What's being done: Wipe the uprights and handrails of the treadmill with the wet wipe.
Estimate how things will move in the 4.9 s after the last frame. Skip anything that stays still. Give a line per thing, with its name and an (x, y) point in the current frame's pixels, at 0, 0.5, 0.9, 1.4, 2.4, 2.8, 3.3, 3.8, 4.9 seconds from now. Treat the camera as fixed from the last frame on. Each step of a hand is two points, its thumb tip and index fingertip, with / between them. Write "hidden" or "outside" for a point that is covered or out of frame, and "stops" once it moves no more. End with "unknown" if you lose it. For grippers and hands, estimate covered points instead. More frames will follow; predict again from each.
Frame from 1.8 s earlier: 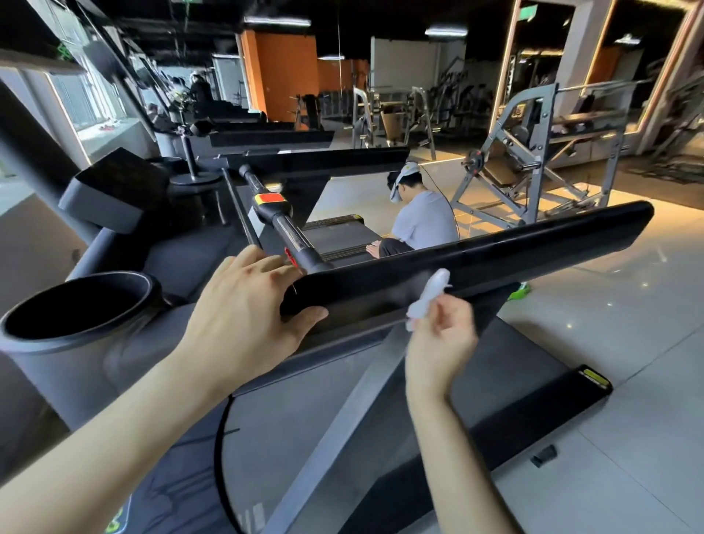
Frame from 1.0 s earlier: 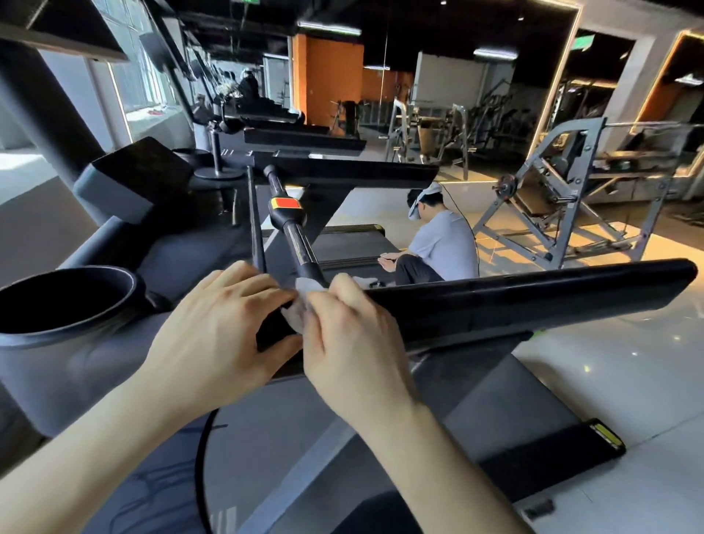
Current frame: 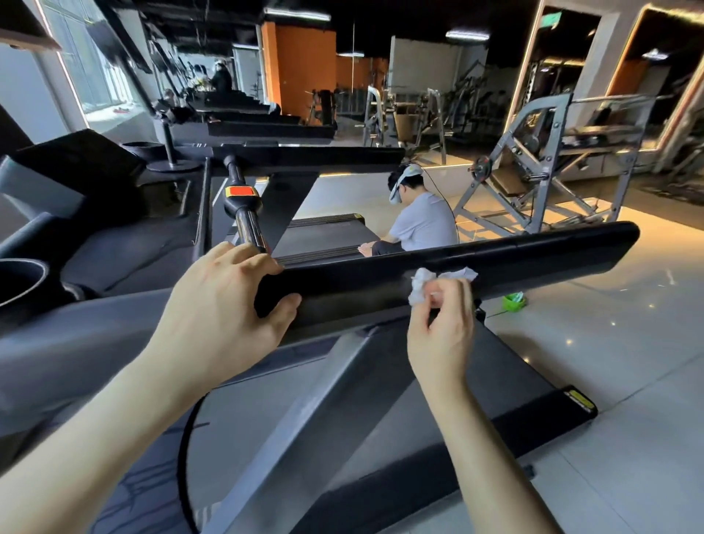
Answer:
white wet wipe: (436, 283) (379, 308) (338, 325) (470, 296) (411, 251) (394, 299) (471, 291) (498, 291) (509, 286)
left hand: (292, 296)/(276, 279) (286, 293)/(265, 285) (283, 296)/(262, 289) (325, 292)/(302, 274) (369, 298)/(337, 269) (369, 296)/(335, 266) (368, 300)/(334, 266) (395, 287)/(348, 263) (471, 281)/(446, 252)
right hand: (427, 299)/(425, 296) (380, 321)/(375, 333) (345, 335)/(346, 342) (474, 300)/(482, 290) (437, 260)/(426, 262) (405, 302)/(399, 314) (470, 302)/(470, 308) (496, 297)/(498, 303) (509, 288)/(516, 288)

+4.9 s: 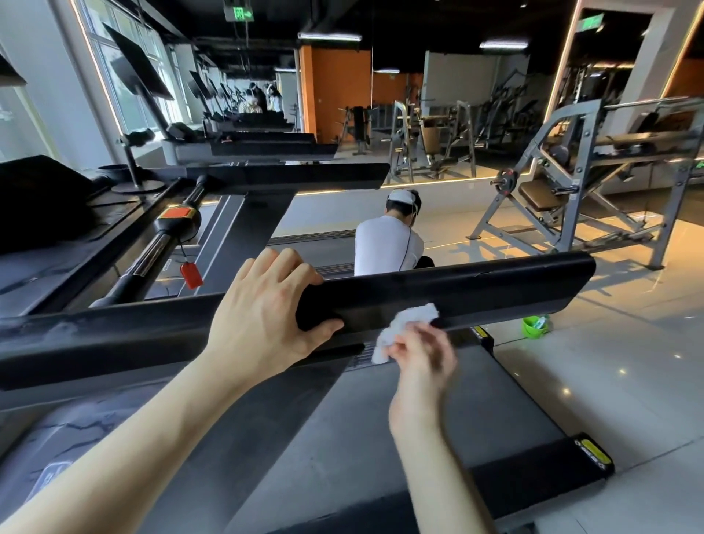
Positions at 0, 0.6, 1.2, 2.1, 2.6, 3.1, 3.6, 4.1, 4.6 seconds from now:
white wet wipe: (403, 327) (341, 291) (345, 295) (431, 328) (400, 346) (494, 331) (508, 316) (513, 286) (495, 252)
left hand: (336, 322)/(310, 287) (335, 315)/(309, 289) (335, 318)/(308, 290) (329, 321)/(306, 292) (325, 321)/(302, 294) (362, 297)/(340, 279) (403, 306)/(378, 282) stops
right hand: (406, 330)/(407, 331) (351, 302)/(340, 283) (365, 318)/(348, 289) (439, 327)/(437, 327) (403, 338)/(407, 341) (488, 333)/(508, 327) (513, 316)/(519, 310) (512, 292)/(514, 286) (508, 265)/(492, 248)

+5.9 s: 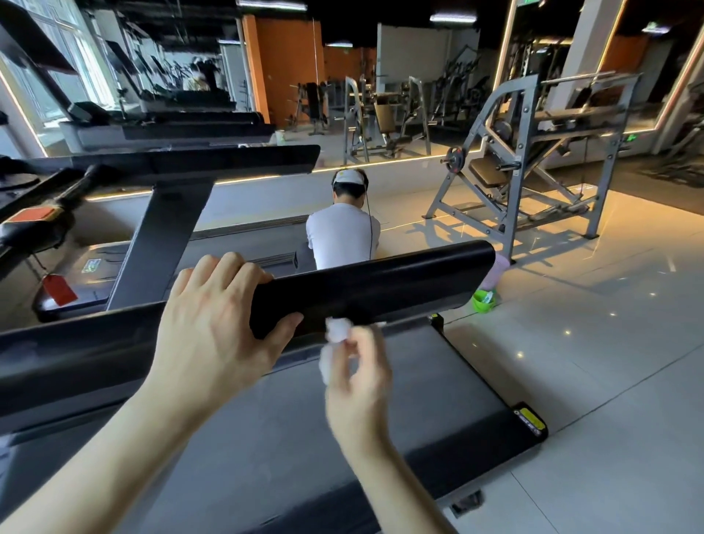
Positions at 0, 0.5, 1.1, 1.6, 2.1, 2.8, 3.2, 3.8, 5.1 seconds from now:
white wet wipe: (336, 342) (386, 334) (479, 284) (481, 243) (443, 256) (383, 275) (458, 262) (438, 316) (192, 363)
left hand: (291, 313)/(257, 290) (293, 314)/(258, 290) (345, 291)/(315, 272) (348, 288)/(314, 278) (348, 288)/(315, 277) (348, 287)/(317, 275) (338, 296)/(315, 274) (340, 294)/(315, 278) (194, 356)/(194, 381)
right hand: (346, 340)/(341, 344) (384, 338)/(394, 337) (486, 287)/(491, 281) (493, 256)/(486, 246) (466, 230)/(462, 233) (396, 293)/(379, 274) (467, 284)/(459, 267) (441, 316)/(454, 309) (251, 296)/(249, 290)

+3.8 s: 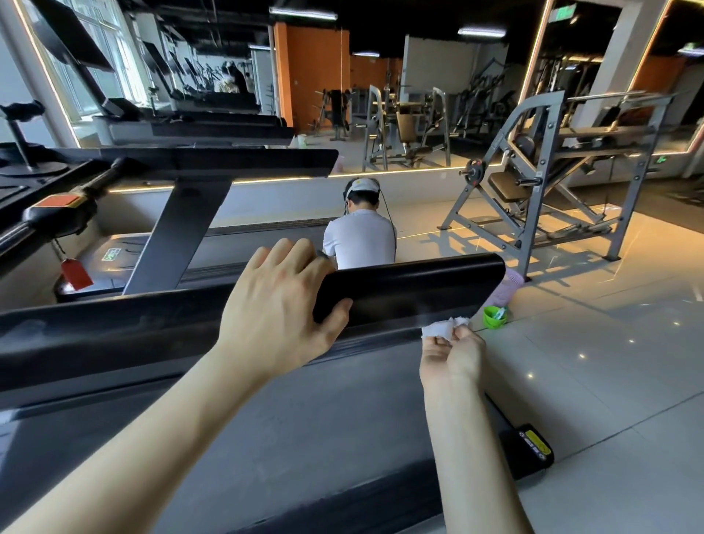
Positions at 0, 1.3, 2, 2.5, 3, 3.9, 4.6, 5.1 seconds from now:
white wet wipe: (443, 328) (192, 356) outside outside outside outside outside outside
left hand: (344, 299)/(320, 281) (195, 349)/(192, 374) outside outside outside outside outside outside
right hand: (446, 328)/(460, 323) (255, 294)/(254, 288) (194, 302)/(209, 303) outside outside outside outside outside

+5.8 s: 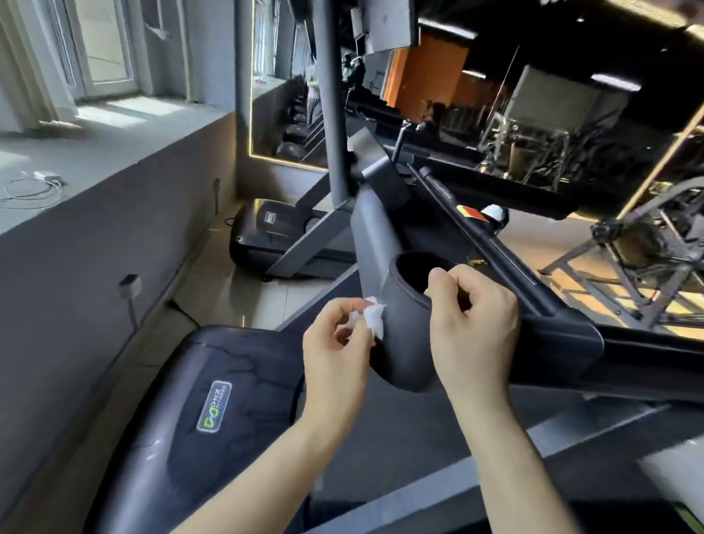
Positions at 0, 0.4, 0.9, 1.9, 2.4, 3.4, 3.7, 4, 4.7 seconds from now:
white wet wipe: (371, 318) (373, 286) (372, 293) (385, 246) (391, 256) (367, 235) (367, 227) (370, 293) (342, 214)
left hand: (367, 311)/(378, 315) (369, 302)/(369, 267) (372, 331)/(379, 287) (378, 259)/(401, 235) (379, 272)/(405, 247) (376, 233)/(362, 239) (366, 211)/(379, 234) (382, 279)/(391, 297) (354, 207)/(361, 218)
right hand: (444, 274)/(461, 317) (446, 273)/(453, 313) (442, 280)/(438, 312) (424, 251)/(442, 262) (421, 244)/(437, 264) (383, 234)/(394, 258) (387, 232)/(397, 259) (390, 233)/(398, 261) (377, 230)/(395, 233)

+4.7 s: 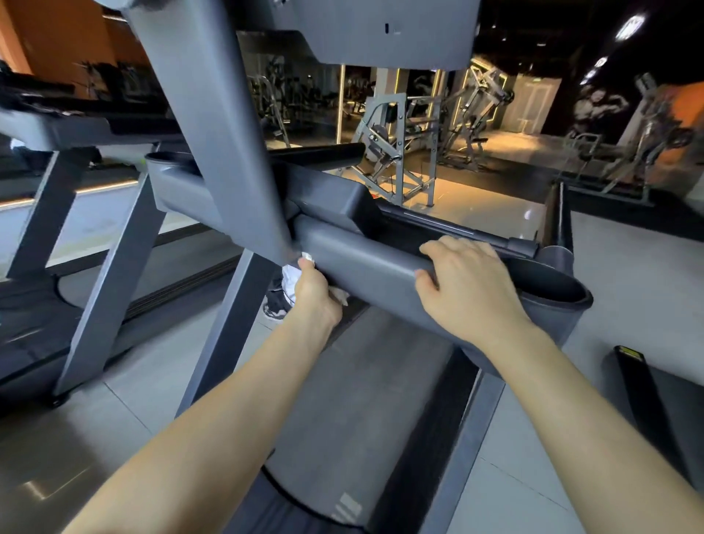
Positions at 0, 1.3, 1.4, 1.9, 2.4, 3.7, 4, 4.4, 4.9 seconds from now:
white wet wipe: (301, 268) (235, 221) (234, 216) (236, 197) (236, 200) (220, 191) (170, 182) (164, 189) (230, 223)
left hand: (312, 252)/(331, 259) (240, 218)/(232, 222) (241, 225)/(237, 225) (231, 195)/(230, 195) (222, 211)/(230, 203) (215, 212)/(224, 185) (174, 200)/(171, 185) (169, 194)/(170, 197) (237, 228)/(228, 235)
right hand: (423, 268)/(426, 259) (281, 221)/(282, 215) (268, 208)/(268, 206) (252, 198)/(264, 207) (187, 183)/(179, 185) (217, 168)/(245, 146) (218, 168)/(247, 149) (163, 173)/(179, 157) (208, 182)/(206, 190)

